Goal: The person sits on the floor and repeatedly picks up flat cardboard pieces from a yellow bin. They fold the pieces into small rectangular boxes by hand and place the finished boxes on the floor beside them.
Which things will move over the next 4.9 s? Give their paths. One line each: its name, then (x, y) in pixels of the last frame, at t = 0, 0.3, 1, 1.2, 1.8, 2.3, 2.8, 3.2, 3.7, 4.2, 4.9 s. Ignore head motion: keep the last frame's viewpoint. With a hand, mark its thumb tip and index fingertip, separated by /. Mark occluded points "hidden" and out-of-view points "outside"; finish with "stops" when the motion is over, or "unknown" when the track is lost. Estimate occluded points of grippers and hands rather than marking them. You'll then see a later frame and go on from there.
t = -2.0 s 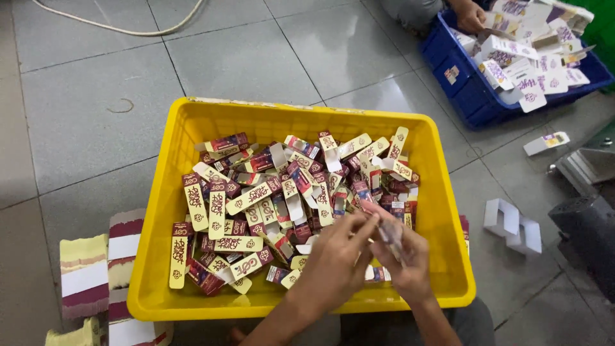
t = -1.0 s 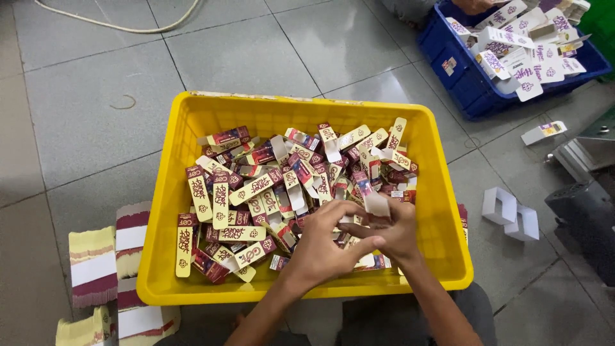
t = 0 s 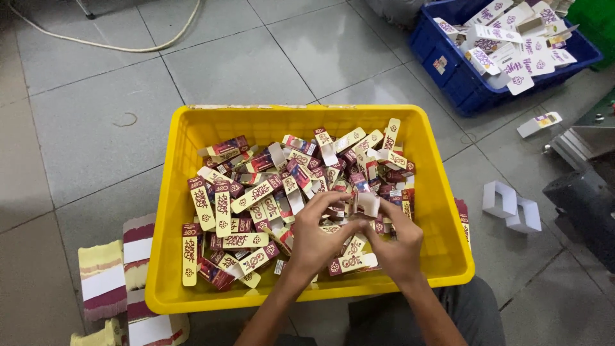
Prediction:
maroon and cream cardboard box: (362, 205) (352, 207) (350, 220) (349, 221) (345, 215) (350, 209) (350, 209) (353, 208) (349, 202) (341, 206) (337, 207)
left hand: (368, 224)/(352, 196) (351, 216)/(345, 208) (341, 204)/(342, 226) (343, 210)/(341, 230) (339, 210)/(338, 224) (350, 218)/(351, 218) (346, 211)/(348, 213) (354, 218)/(352, 222) (350, 218)/(349, 216) (350, 220)/(340, 204) (339, 210)/(337, 216)
right hand: (355, 222)/(374, 197) (344, 219)/(354, 199) (344, 237)/(348, 205) (348, 230)/(353, 209) (348, 226)/(345, 206) (356, 216)/(350, 202) (361, 216)/(350, 198) (361, 213)/(354, 202) (364, 216)/(356, 210) (352, 220)/(353, 212) (349, 210)/(348, 200)

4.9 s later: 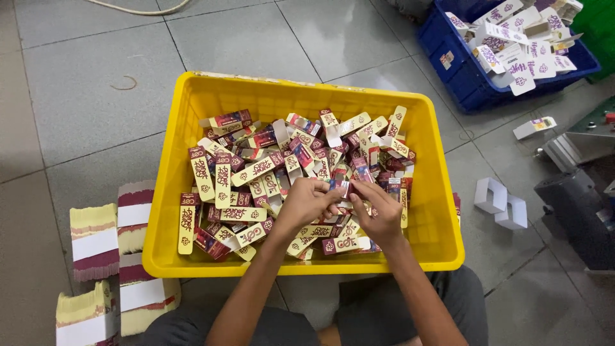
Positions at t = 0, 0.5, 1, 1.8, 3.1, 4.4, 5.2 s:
right hand: (351, 192)/(351, 182) (357, 190)/(358, 187) (359, 194)/(361, 194) stops

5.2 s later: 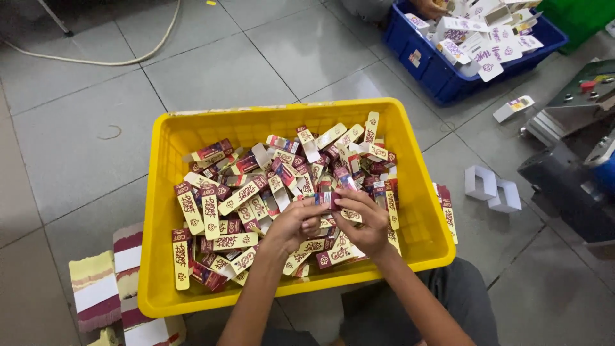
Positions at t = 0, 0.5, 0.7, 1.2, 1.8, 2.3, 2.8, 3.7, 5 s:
maroon and cream cardboard box: (326, 200) (330, 194) (333, 194) (329, 199) (330, 191) (330, 191) (325, 186) hidden hidden
maroon and cream cardboard box: (446, 211) (446, 211) (446, 211) (446, 211) (446, 211) (446, 211) (446, 211) (446, 211) (482, 204)
left hand: (323, 205)/(324, 209) (327, 201)/(331, 204) (328, 198)/(331, 197) (329, 205)/(329, 210) (330, 193)/(332, 196) (330, 200)/(324, 169) (324, 196)/(319, 172) (340, 246)/(331, 253) (362, 244)/(361, 241)
right hand: (331, 209)/(334, 202) (334, 205)/(340, 199) (336, 206)/(344, 194) (337, 204)/(337, 199) (334, 200)/(342, 184) (328, 202)/(341, 183) (334, 196)/(343, 168) (449, 183)/(472, 174) (475, 217)/(479, 205)

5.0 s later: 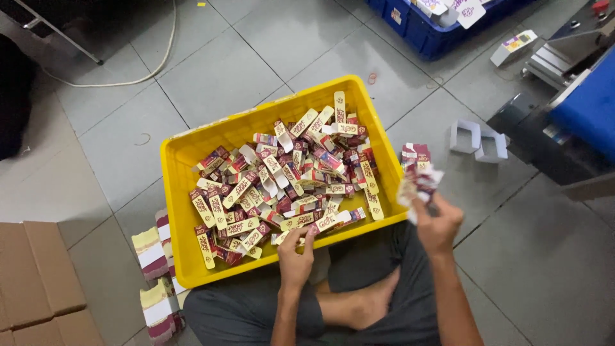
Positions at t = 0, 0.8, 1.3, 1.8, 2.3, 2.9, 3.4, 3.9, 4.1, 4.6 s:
maroon and cream cardboard box: (419, 187) (323, 238) (315, 256) (320, 271) (318, 266) (310, 265) (313, 269) (316, 258) stops
left hand: (312, 233)/(313, 230) (312, 244)/(308, 231) (296, 258)/(306, 273) (305, 266)/(314, 279) (303, 266)/(310, 277) (300, 261)/(306, 271) (300, 266)/(304, 277) (315, 270)/(312, 277) stops
right hand: (415, 200)/(420, 188) (333, 253)/(329, 237) (321, 274)/(317, 244) (323, 285)/(321, 262) (320, 274)/(314, 255) (307, 288)/(307, 260) (312, 293)/(310, 261) (314, 268)/(310, 256) (313, 272)/(309, 255) (321, 265)/(313, 254)

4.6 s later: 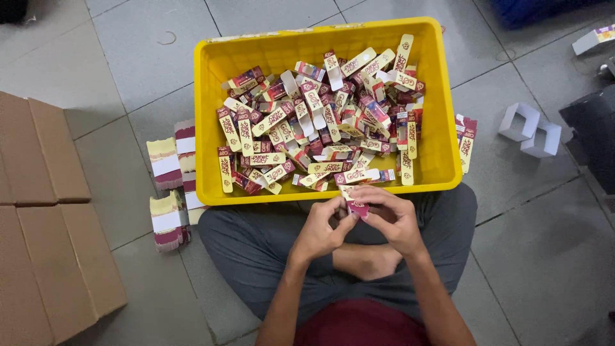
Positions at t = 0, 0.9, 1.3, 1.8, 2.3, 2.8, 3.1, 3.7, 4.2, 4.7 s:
maroon and cream cardboard box: (355, 204) (355, 209) (355, 212) (359, 215) (357, 228) (368, 243) (371, 245) (355, 226) (347, 196) (342, 210)
left hand: (357, 216)/(349, 222) (352, 222)/(346, 229) (353, 213)/(346, 232) (358, 216)/(349, 237) (359, 229)/(343, 240) (372, 246)/(366, 251) (376, 251)/(371, 254) (364, 239)/(352, 244) (355, 224)/(353, 205) (365, 233)/(358, 243)
right hand: (360, 214)/(355, 201) (363, 224)/(361, 210) (369, 219)/(365, 212) (372, 217)/(370, 214) (377, 235)/(374, 230) (383, 249)/(369, 235) (384, 249)/(373, 233) (366, 236)/(356, 207) (363, 220)/(365, 208) (364, 229)/(365, 210)

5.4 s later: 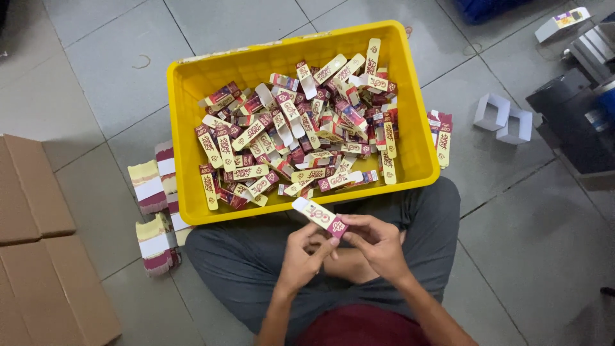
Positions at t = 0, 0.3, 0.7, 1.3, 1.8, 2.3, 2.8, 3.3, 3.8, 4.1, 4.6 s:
maroon and cream cardboard box: (323, 218) (331, 126) (335, 145) stops
maroon and cream cardboard box: (441, 137) (441, 137) (441, 137) (438, 133) (453, 134) (434, 158) (330, 230) (337, 213) (325, 233) (335, 246) (334, 232)
left hand: (336, 244)/(337, 231) (285, 227)/(281, 220) (259, 240)/(254, 236) (268, 237)/(267, 232) (268, 239)/(267, 235) (297, 231)/(291, 219) (330, 225)/(328, 216) (324, 218)/(318, 216) (320, 227)/(331, 225) (332, 228)/(335, 251) (342, 239)/(336, 251)
right hand: (346, 239)/(343, 221) (353, 190)/(347, 172) (440, 140)/(460, 133) (422, 149)/(445, 144) (441, 144)/(460, 143) (431, 170)/(437, 173) (350, 235)/(336, 234) (338, 232)/(343, 194) (335, 251)/(331, 214) (345, 263)/(335, 232) (346, 248)/(343, 227)

